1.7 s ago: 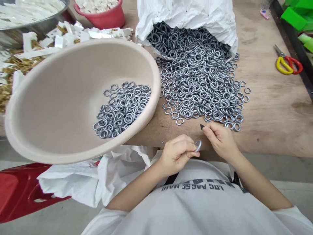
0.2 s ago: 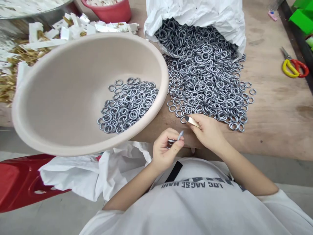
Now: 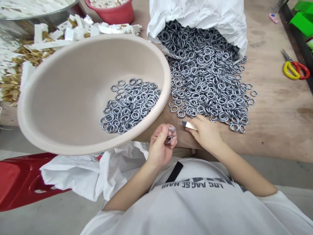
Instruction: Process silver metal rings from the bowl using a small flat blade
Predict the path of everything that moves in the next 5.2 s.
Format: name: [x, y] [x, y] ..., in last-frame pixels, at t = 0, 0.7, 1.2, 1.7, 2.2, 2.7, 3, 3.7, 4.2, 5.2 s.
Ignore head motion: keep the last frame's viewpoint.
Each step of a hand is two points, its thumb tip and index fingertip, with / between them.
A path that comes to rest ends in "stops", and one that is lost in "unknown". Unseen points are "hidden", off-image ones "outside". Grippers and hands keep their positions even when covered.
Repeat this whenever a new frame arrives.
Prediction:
small flat blade: [189, 125] [213, 130] [204, 140] [205, 142] [207, 128] [215, 119] [218, 125] [216, 130] [206, 139] [219, 124]
handful of silver rings: [170, 136] [193, 139] [191, 141] [191, 142] [200, 152] [183, 136] [190, 135] [195, 143] [192, 143] [190, 140]
silver metal ring: hidden [202, 133] [201, 136] [201, 138] [205, 151] hidden hidden hidden hidden hidden
silver metal ring: hidden hidden hidden hidden hidden hidden [209, 128] [207, 140] [203, 136] [195, 133]
left hand: [169, 127]/[169, 136] [205, 142]/[202, 141] [202, 143]/[201, 143] [202, 145]/[199, 145] [204, 156]/[203, 155] [187, 125]/[184, 132] [195, 125]/[197, 127] [209, 146]/[207, 147] [205, 145]/[203, 147] [194, 132]/[189, 142]
right hand: [189, 127]/[189, 125] [201, 134]/[202, 129] [204, 145]/[211, 152] [205, 145]/[209, 151] [207, 134]/[211, 141] [213, 121]/[215, 120] [212, 126]/[210, 131] [208, 131]/[207, 135] [205, 141]/[212, 149] [213, 127]/[219, 125]

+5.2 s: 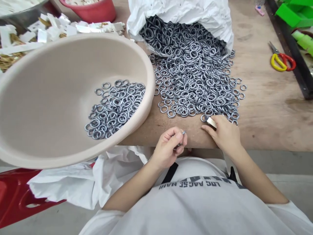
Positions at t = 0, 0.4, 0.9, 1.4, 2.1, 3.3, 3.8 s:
small flat blade: [210, 121] [210, 127] [202, 129] [198, 129] [192, 136] [105, 98] [192, 95]
handful of silver rings: [179, 140] [176, 141] [183, 143] [186, 144] [186, 143] [89, 114] hidden
silver metal ring: hidden [200, 131] [191, 140] [191, 131] [189, 129] hidden hidden
left hand: [182, 133]/[179, 142] [180, 130]/[178, 137] [189, 131]/[186, 134] [192, 127]/[193, 137] [190, 123]/[189, 134] [99, 111]/[100, 95] [181, 122]/[180, 110]
right hand: [205, 125]/[211, 122] [203, 128]/[201, 133] [191, 134]/[193, 135] [190, 133]/[190, 128] [189, 139]/[196, 143] [106, 116]/[87, 100] [189, 97]/[191, 95]

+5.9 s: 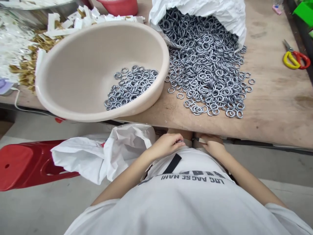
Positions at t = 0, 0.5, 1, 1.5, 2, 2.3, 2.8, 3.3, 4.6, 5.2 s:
small flat blade: [201, 140] [204, 143] [214, 106] [207, 102] [204, 108] [197, 112] [206, 109] [205, 109] [199, 111] [211, 100]
small bunch of silver rings: [187, 132] [190, 121] [193, 110] [191, 112] [190, 112] [190, 113] [185, 108] [189, 102] [188, 112] [191, 112]
left hand: [185, 144]/[184, 144] [195, 142]/[196, 145] [198, 110]/[199, 111] [197, 99]/[194, 111] [194, 100]/[193, 113] [195, 100]/[194, 114] [190, 98]/[188, 110] [187, 96]/[189, 103] [195, 109]/[193, 113] [191, 111]/[190, 116]
right hand: [203, 143]/[199, 138] [203, 145]/[201, 144] [206, 110]/[208, 113] [196, 101]/[202, 110] [198, 109]/[199, 112] [193, 113]/[199, 120] [197, 110]/[201, 110] [197, 110]/[197, 109] [199, 111]/[200, 117] [205, 103]/[207, 109]

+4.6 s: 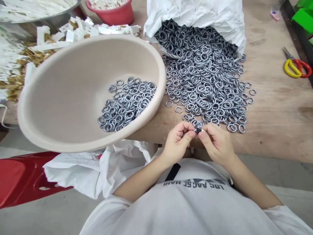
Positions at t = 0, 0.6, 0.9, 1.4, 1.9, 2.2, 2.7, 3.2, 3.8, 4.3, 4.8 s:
small flat blade: [200, 131] [212, 116] [204, 122] [201, 121] [195, 127] [200, 127] [207, 123] [193, 137] [202, 130] [191, 120] [177, 135]
small bunch of silver rings: [188, 133] [191, 134] [178, 134] [173, 125] [184, 129] [187, 137] [189, 140] [187, 142] [186, 139] [177, 141] [170, 142]
left hand: [196, 131]/[193, 133] [191, 134]/[190, 136] [180, 124]/[176, 130] [180, 122]/[178, 121] [185, 126]/[184, 129] [194, 128]/[193, 137] [193, 127]/[191, 141] [192, 126]/[190, 139] [190, 128]/[188, 143] [179, 130]/[181, 141] [171, 124]/[173, 139]
right hand: [200, 132]/[201, 137] [206, 120]/[208, 125] [199, 124]/[202, 120] [198, 123]/[198, 120] [189, 130]/[189, 122] [190, 131]/[190, 127] [197, 126]/[197, 129] [191, 140]/[198, 145] [193, 132]/[196, 129] [191, 121]/[190, 120] [175, 140]/[183, 141]

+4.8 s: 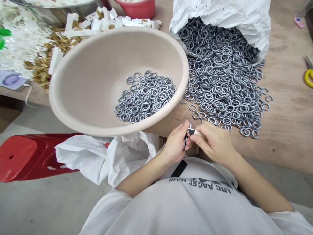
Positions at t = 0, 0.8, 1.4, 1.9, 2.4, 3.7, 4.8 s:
small flat blade: [194, 132] [201, 118] [211, 128] [207, 134] [210, 119] [211, 124] [210, 124]
small bunch of silver rings: [186, 138] [183, 135] [198, 132] [201, 135] [194, 138] [197, 133] [203, 144]
left hand: [190, 120]/[189, 135] [188, 123]/[192, 127] [202, 125]/[199, 136] [206, 123]/[201, 134] [200, 132]/[195, 144] [204, 120]/[202, 129] [209, 129]/[206, 142]
right hand: [192, 136]/[197, 138] [198, 122]/[199, 116] [203, 129]/[202, 125] [205, 138]/[210, 144] [207, 121]/[209, 124] [204, 126]/[204, 121] [208, 128]/[215, 138]

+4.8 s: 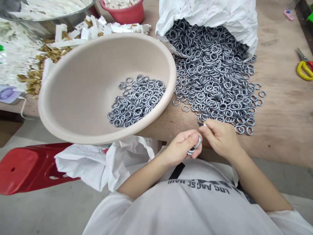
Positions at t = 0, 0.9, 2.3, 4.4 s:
small flat blade: [201, 124] [208, 119] [208, 124] [212, 130]
small bunch of silver rings: [194, 146] [176, 130] [193, 140] [196, 139]
left hand: [198, 130]/[197, 143] [182, 123]/[178, 128] [202, 124]/[202, 129] [199, 119]/[206, 135]
right hand: [199, 129]/[207, 138] [198, 119]/[197, 123] [200, 124]/[199, 125] [200, 131]/[198, 125]

